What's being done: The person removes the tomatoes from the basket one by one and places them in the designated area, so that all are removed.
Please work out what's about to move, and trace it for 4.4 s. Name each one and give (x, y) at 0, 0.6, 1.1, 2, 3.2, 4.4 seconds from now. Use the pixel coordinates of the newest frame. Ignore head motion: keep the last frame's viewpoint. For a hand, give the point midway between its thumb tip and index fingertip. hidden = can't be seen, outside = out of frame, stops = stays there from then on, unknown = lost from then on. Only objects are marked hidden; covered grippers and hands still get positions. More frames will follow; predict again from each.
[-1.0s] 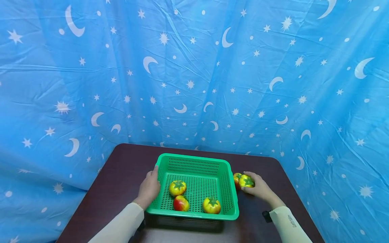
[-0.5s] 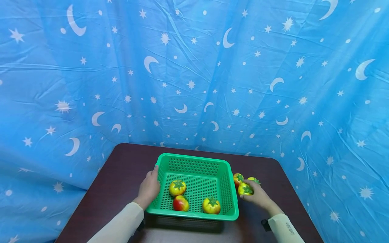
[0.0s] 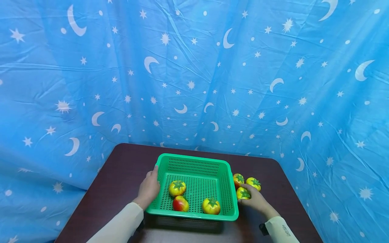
right hand: (235, 193) (234, 197) (233, 197) (232, 195) (234, 194) (236, 178)

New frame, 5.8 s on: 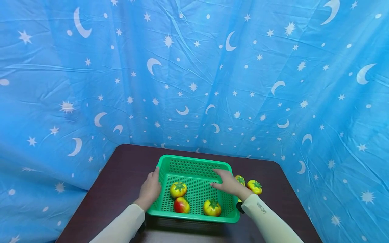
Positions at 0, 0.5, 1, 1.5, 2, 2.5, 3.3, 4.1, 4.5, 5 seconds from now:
right hand: (207, 178) (202, 187) (199, 197) (198, 206) (194, 199) (189, 192) (172, 190) (168, 188) stops

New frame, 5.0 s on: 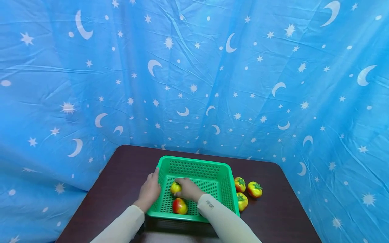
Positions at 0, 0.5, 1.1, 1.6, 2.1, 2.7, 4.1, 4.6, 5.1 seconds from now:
yellow-red tomato: (177, 188) (183, 183) (191, 176) (204, 170) (213, 169) (226, 168) (259, 185) (262, 194) (261, 199)
right hand: (170, 188) (175, 183) (183, 175) (196, 170) (206, 168) (219, 167) (253, 184) (257, 193) (255, 198)

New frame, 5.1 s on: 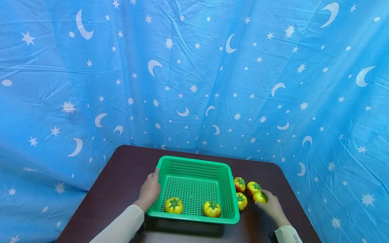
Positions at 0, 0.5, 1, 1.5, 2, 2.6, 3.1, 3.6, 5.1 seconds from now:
yellow-red tomato: (260, 198) (257, 200) (256, 202) (254, 203) (254, 203) (254, 203) (254, 204) (254, 204) hidden
right hand: (255, 198) (253, 200) (251, 202) (249, 202) (248, 202) (248, 201) (249, 201) (250, 199) (215, 175)

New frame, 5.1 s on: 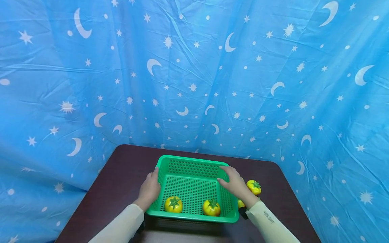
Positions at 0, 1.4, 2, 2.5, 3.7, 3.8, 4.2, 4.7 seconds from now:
right hand: (214, 174) (193, 199) (193, 208) (188, 201) (171, 203) (170, 204) (167, 206) (168, 207)

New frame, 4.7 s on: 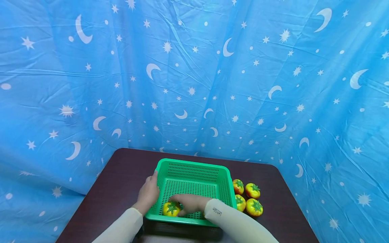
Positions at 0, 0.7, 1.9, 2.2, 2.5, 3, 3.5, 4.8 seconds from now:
yellow-red tomato: (171, 209) (173, 210) (201, 186) (210, 184) (219, 180) (232, 182) (243, 186) (251, 209)
right hand: (167, 211) (166, 211) (192, 187) (202, 185) (211, 181) (225, 183) (237, 186) (243, 209)

